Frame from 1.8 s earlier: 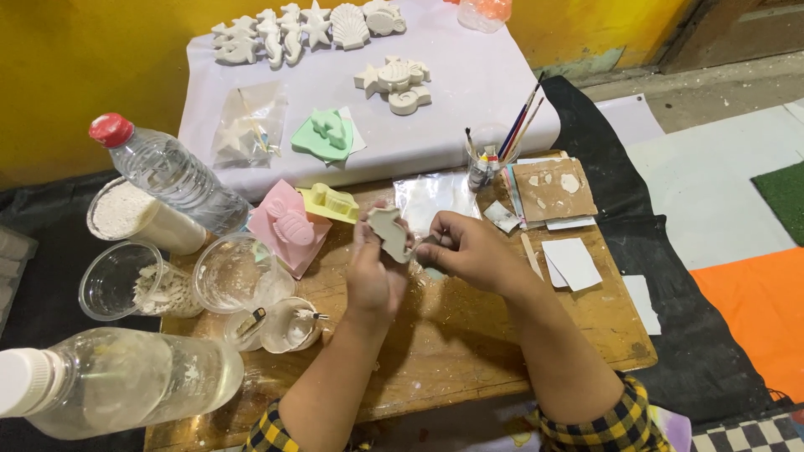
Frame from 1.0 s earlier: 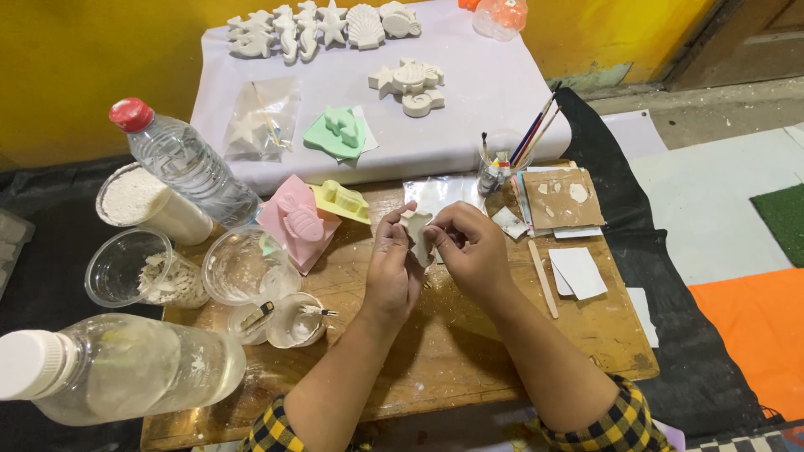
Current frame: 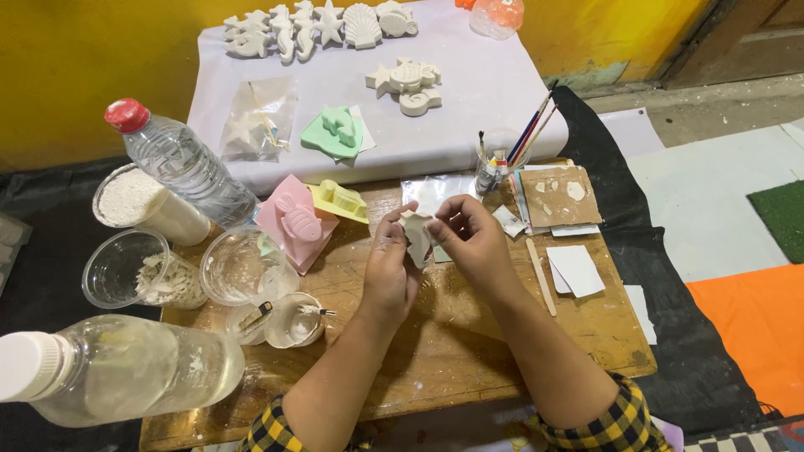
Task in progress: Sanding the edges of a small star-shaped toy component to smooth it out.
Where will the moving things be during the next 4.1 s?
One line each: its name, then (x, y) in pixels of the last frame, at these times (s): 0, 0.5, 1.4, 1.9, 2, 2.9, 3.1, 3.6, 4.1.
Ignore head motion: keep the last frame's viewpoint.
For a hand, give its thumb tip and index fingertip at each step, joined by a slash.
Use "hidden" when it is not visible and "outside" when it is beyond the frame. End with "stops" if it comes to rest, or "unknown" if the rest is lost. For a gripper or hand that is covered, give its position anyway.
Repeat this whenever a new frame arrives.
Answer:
left hand: (390, 224)/(411, 206) (392, 220)/(413, 204) (407, 222)/(426, 212) (399, 221)/(424, 210) (397, 219)/(422, 207) (415, 226)/(433, 215) (416, 230)/(434, 216) (419, 227)/(437, 217) (413, 221)/(429, 207)
right hand: (425, 225)/(435, 223) (453, 204)/(447, 226) (429, 223)/(432, 220) (439, 212)/(441, 205) (425, 228)/(419, 193) (426, 233)/(428, 230) (441, 231)/(442, 234) (429, 230)/(431, 235) (419, 240)/(421, 229)

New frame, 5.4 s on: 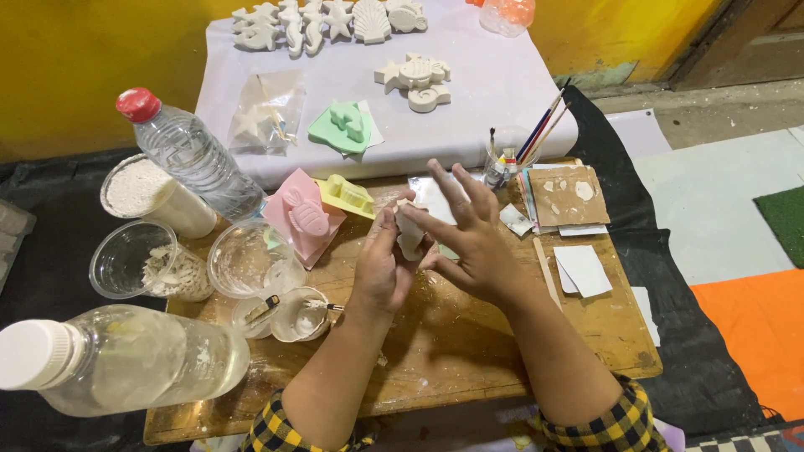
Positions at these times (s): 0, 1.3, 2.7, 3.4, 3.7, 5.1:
small white plaster figure: (410, 231) (426, 226) (440, 229) (432, 224) (422, 225) (405, 222)
left hand: (382, 209)/(410, 193) (408, 214)/(414, 202) (451, 239)/(435, 214) (438, 231)/(427, 203) (408, 222)/(414, 191) (387, 217)/(403, 183)
right hand: (422, 267)/(400, 211) (438, 226)/(434, 226) (450, 217)/(450, 225) (466, 204)/(459, 227) (462, 231)/(441, 185) (431, 247)/(414, 216)

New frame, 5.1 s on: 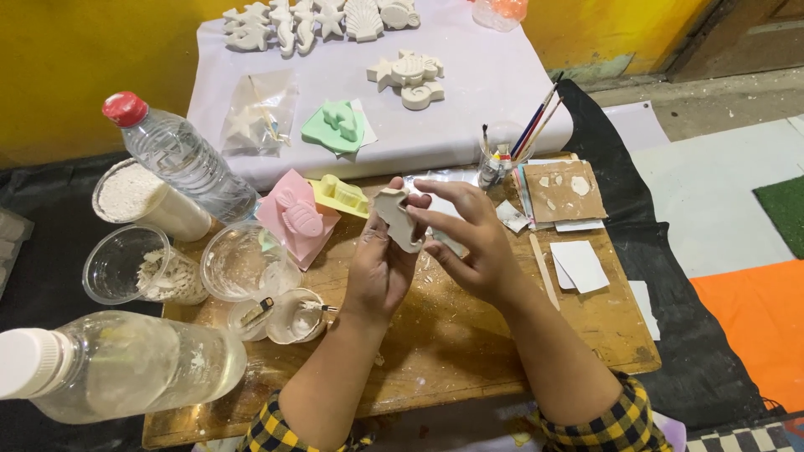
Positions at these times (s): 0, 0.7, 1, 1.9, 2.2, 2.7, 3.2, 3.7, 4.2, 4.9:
small white plaster figure: (397, 220) (386, 220) (385, 223) (396, 225) (397, 224) (405, 224) stops
small gray-green sandpaper piece: hidden (441, 238) (445, 219) (442, 220) (442, 221) (432, 227) (426, 236) (426, 252) (428, 254) (441, 243)
left hand: (378, 215)/(394, 181) (367, 209)/(385, 197) (367, 208)/(388, 212) (378, 211)/(404, 191) (379, 213)/(400, 189) (385, 222)/(398, 195) (389, 224)/(400, 197) (385, 223)/(406, 198) (390, 226)/(407, 203) (385, 218)/(404, 190)
right hand: (421, 245)/(404, 214) (448, 235)/(452, 221) (447, 211)/(436, 203) (440, 218)/(432, 206) (455, 198)/(433, 218) (433, 218)/(439, 217) (418, 227)/(430, 231) (416, 234)/(429, 239) (420, 238)/(433, 241) (432, 223)/(441, 229)

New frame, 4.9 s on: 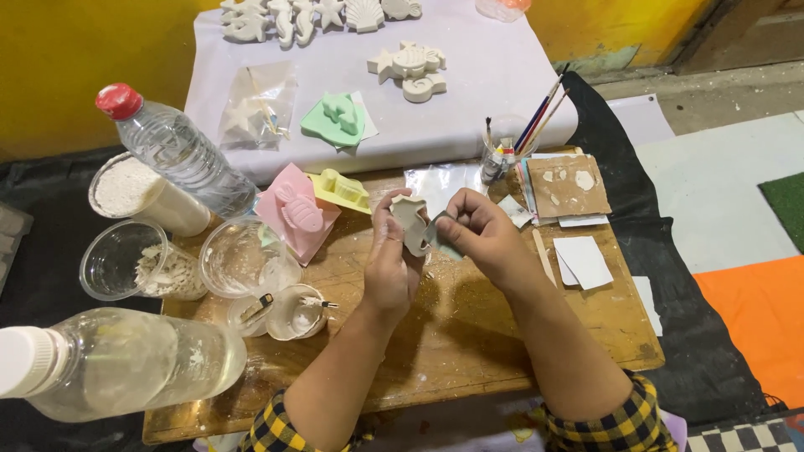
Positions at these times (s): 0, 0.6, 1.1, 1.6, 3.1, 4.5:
small gray-green sandpaper piece: (443, 239) (434, 257) (432, 253) (429, 249) (433, 250) (439, 258)
left hand: (387, 214)/(407, 185) (384, 215)/(398, 188) (380, 213)/(400, 183) (396, 218)/(404, 187) (397, 222)/(397, 201) (414, 230)/(412, 203)
right hand: (435, 218)/(444, 224) (424, 251)/(440, 245) (425, 251)/(439, 246) (430, 248)/(432, 242) (433, 247)/(436, 244) (430, 247)/(440, 247)

